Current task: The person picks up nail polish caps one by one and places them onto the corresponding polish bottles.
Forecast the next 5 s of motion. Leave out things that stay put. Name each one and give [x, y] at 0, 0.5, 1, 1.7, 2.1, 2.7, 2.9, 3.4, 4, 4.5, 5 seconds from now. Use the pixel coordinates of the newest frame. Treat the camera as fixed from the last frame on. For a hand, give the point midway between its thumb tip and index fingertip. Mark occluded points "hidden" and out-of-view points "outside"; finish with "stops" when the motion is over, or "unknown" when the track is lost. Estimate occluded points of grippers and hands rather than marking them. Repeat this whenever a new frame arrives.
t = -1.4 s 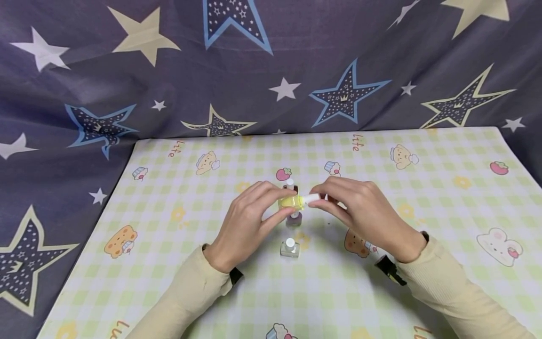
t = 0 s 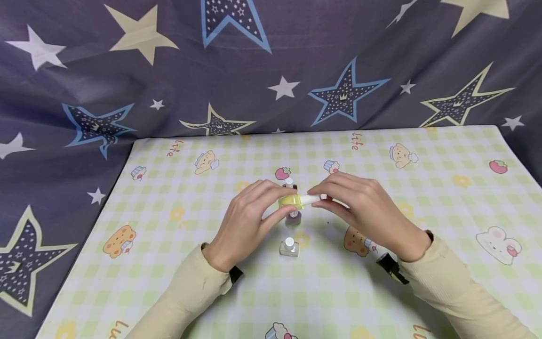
yellow nail polish bottle: [290, 202] [293, 203] [291, 201] [294, 203] [293, 201] [292, 202] [292, 200] [294, 194] [293, 179] [291, 169] [287, 165]
white nail polish cap: [312, 200] [314, 200] [313, 200] [316, 199] [313, 199] [312, 198] [311, 196] [313, 190] [309, 173] [301, 160] [291, 156]
left hand: [289, 201] [291, 202] [290, 201] [292, 201] [290, 199] [290, 200] [291, 199] [291, 193] [288, 178] [283, 167] [277, 164]
right hand: [305, 200] [307, 202] [303, 201] [304, 202] [304, 200] [301, 200] [302, 199] [300, 191] [302, 176] [311, 175] [316, 178]

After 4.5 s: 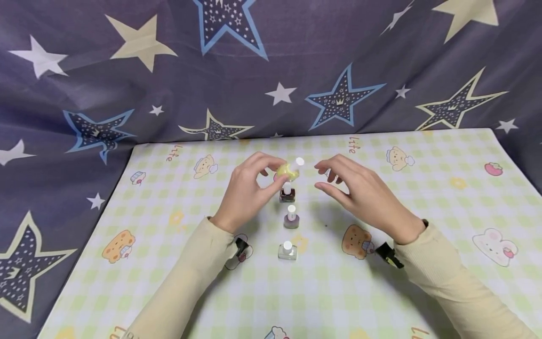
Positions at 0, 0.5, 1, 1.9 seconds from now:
white nail polish cap: [298, 164] [288, 160] [287, 165] [283, 171]
left hand: [281, 170] [275, 167] [276, 173] [274, 180]
right hand: [308, 179] [313, 181] [315, 188] [315, 191]

